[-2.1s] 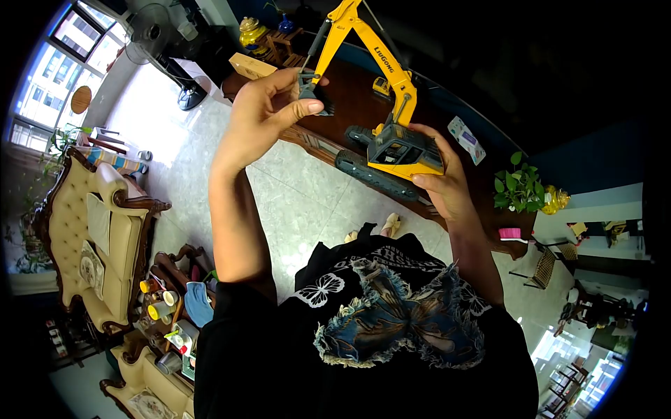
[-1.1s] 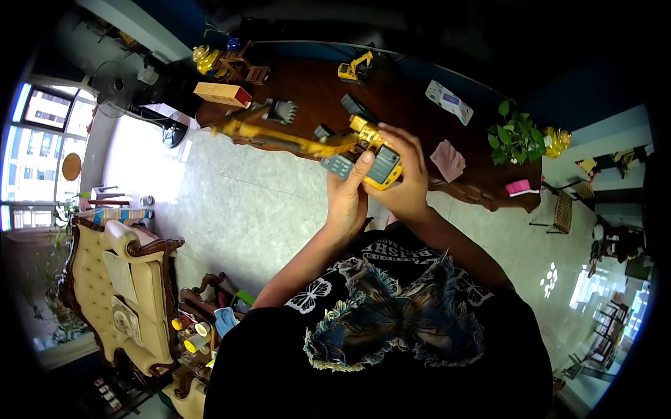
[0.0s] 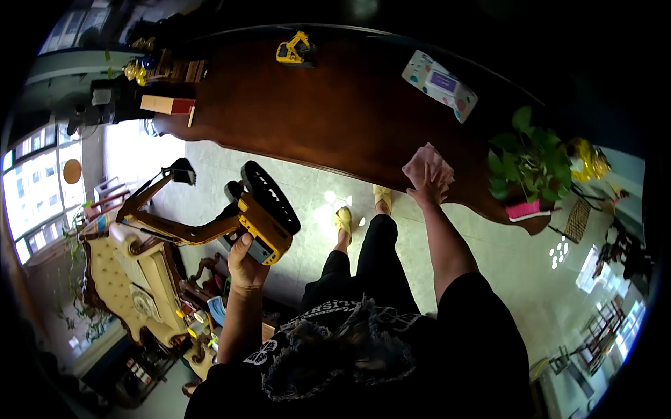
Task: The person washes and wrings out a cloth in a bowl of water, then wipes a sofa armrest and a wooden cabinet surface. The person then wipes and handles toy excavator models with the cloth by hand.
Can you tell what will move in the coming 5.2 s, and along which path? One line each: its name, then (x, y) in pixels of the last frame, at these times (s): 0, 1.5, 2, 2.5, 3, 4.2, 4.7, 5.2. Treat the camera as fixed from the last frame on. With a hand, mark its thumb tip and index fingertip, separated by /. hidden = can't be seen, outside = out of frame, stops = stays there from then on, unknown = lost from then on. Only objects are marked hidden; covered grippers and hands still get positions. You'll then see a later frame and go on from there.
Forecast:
large yellow toy excavator: (243, 218) (136, 316) (134, 332) (136, 352) (158, 362) (183, 366) (185, 364) (173, 363)
pink cloth: (428, 170) (134, 360) (150, 369) (171, 363) (149, 368) (130, 388) (102, 386) (159, 415)
left hand: (245, 238)/(248, 212) (147, 331)/(130, 303) (142, 342)/(127, 323) (142, 361)/(132, 342) (167, 378)/(152, 345) (195, 390)/(167, 336) (200, 390)/(187, 347) (192, 388)/(182, 354)
right hand: (410, 194)/(429, 163) (139, 372)/(122, 376) (159, 384)/(147, 384) (174, 373)/(153, 376) (153, 372)/(127, 377) (136, 394)/(119, 397) (108, 385)/(93, 391) outside

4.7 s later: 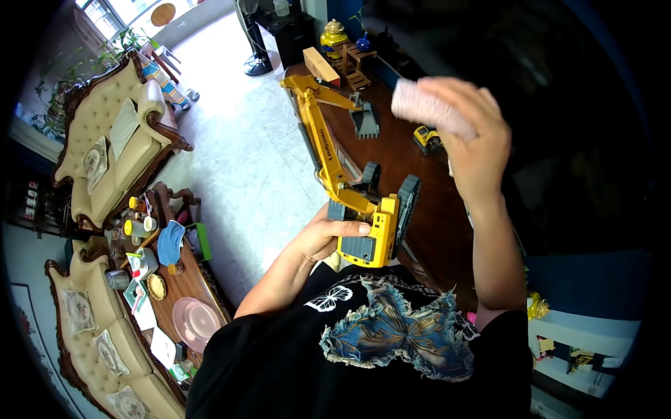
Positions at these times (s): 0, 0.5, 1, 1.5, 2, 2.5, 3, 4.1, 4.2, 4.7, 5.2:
large yellow toy excavator: (359, 203) (350, 192) (345, 147) (343, 152) (350, 154) (397, 163) (439, 162) (445, 163) (441, 159) (439, 163) (436, 164)
pink cloth: (428, 109) (386, 196) (374, 185) (382, 195) (405, 238) (407, 229) (430, 237) (436, 246) (436, 243) (427, 244) (428, 242)
left hand: (366, 232)/(372, 196) (368, 223)/(368, 194) (375, 214)/(363, 180) (362, 182)/(334, 143) (372, 174)/(330, 134) (415, 191)/(351, 143) (431, 204)/(380, 136) (402, 187)/(402, 161) (389, 172)/(386, 161) (425, 184)/(423, 170) (419, 184)/(411, 176)
right hand: (434, 120)/(422, 88) (396, 198)/(373, 177) (381, 227)/(364, 211) (395, 221)/(371, 205) (432, 230)/(408, 171) (417, 195)/(406, 165) (456, 189)/(427, 179) (458, 192)/(427, 196) (456, 190)/(427, 194) (450, 193)/(419, 190) (452, 193)/(425, 189)

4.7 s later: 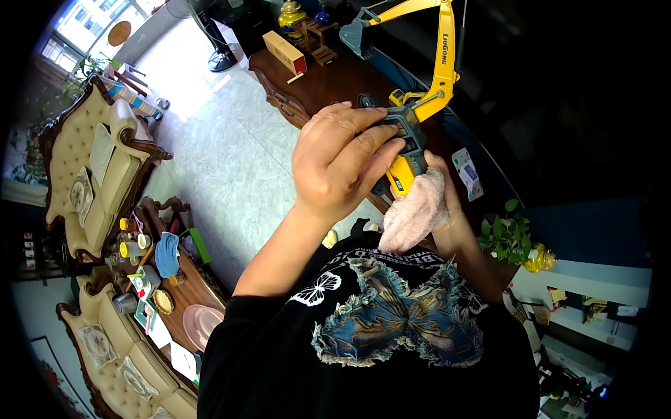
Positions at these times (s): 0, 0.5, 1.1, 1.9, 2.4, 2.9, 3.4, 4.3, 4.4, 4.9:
large yellow toy excavator: (411, 120) (408, 122) (413, 126) (431, 152) (441, 178) (430, 155) (436, 171) (431, 155) (430, 152) (430, 146)
pink cloth: (414, 212) (415, 210) (418, 207) (431, 220) (439, 221) (436, 211) (439, 215) (425, 185) (427, 180) (435, 170)
left hand: (397, 146)/(390, 130) (390, 147)/(377, 139) (392, 154)/(376, 144) (400, 180)/(383, 144) (406, 215)/(417, 180) (407, 184)/(411, 154) (408, 177)/(408, 162) (430, 157)/(426, 140) (427, 157)/(429, 137) (427, 149)/(440, 139)
right hand: (431, 152)/(396, 154) (433, 152)/(403, 152) (435, 156)/(410, 146) (450, 171)/(412, 162) (453, 181)/(425, 165) (448, 170)/(421, 160) (449, 191)/(438, 188) (434, 173)/(430, 174) (435, 168)/(431, 168) (440, 157)/(435, 158)

